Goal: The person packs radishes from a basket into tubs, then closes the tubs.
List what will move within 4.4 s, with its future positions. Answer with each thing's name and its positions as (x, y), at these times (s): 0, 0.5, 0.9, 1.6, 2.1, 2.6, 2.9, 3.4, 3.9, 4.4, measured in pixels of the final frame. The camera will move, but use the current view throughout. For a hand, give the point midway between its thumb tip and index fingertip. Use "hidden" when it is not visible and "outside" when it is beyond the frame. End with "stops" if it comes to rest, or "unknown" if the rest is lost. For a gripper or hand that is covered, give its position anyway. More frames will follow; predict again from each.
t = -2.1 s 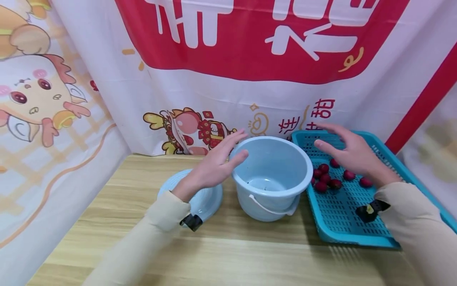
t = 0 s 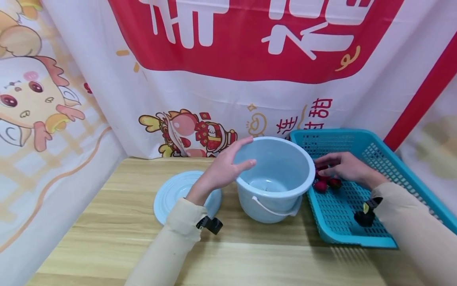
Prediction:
red radish: hidden hidden hidden (321, 169) (321, 170) (321, 169) (320, 163) (318, 149) (317, 142) (313, 138)
right hand: (312, 166) (312, 168) (311, 169) (309, 171) (310, 171) (311, 170) (313, 160) (311, 146) (311, 139) (309, 133)

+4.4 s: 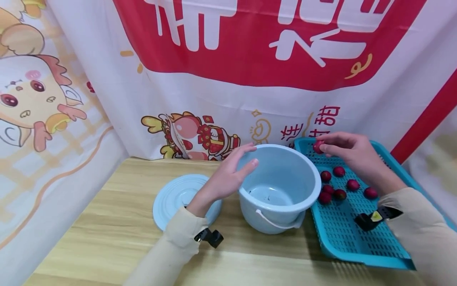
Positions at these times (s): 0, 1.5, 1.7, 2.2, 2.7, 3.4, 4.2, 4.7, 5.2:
red radish: (319, 147) (290, 168) (291, 170) (289, 174) (291, 174) (286, 210) stops
right hand: (315, 141) (295, 156) (293, 158) (289, 161) (289, 162) (289, 162) (304, 154) (319, 145) (324, 143)

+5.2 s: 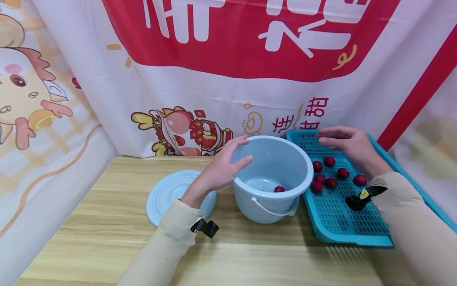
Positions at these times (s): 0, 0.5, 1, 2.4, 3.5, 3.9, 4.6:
red radish: (317, 166) (317, 166) (317, 166) (317, 165) (303, 142) (302, 135) (291, 141)
right hand: (314, 134) (316, 136) (314, 150) (310, 164) (300, 140) (300, 133) (290, 141)

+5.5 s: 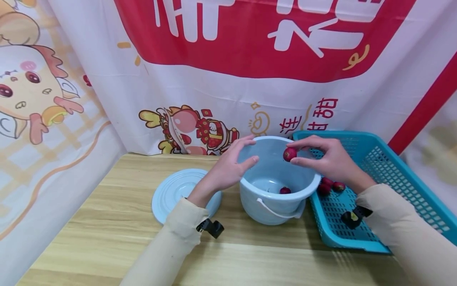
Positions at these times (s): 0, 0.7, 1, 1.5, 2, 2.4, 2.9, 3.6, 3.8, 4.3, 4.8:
right hand: (286, 152) (286, 154) (285, 154) (286, 154) (296, 146) (306, 141) (312, 143) (308, 158) (308, 162) (307, 165) unknown

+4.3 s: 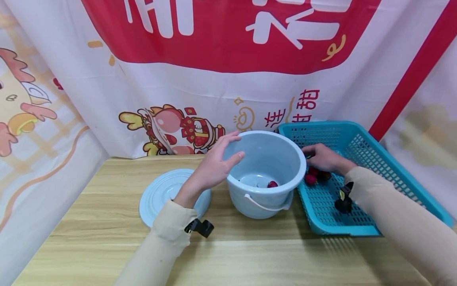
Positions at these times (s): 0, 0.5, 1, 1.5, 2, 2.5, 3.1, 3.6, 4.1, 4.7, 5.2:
red radish: hidden hidden hidden (295, 135) (291, 129) (281, 137) (272, 148) (271, 154) (271, 156) (271, 156) hidden

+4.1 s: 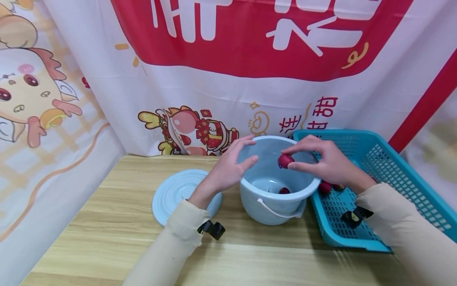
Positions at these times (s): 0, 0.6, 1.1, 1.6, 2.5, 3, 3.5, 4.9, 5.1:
right hand: (282, 159) (282, 159) (283, 159) (296, 151) (316, 139) (312, 151) (308, 168) (307, 175) (308, 169)

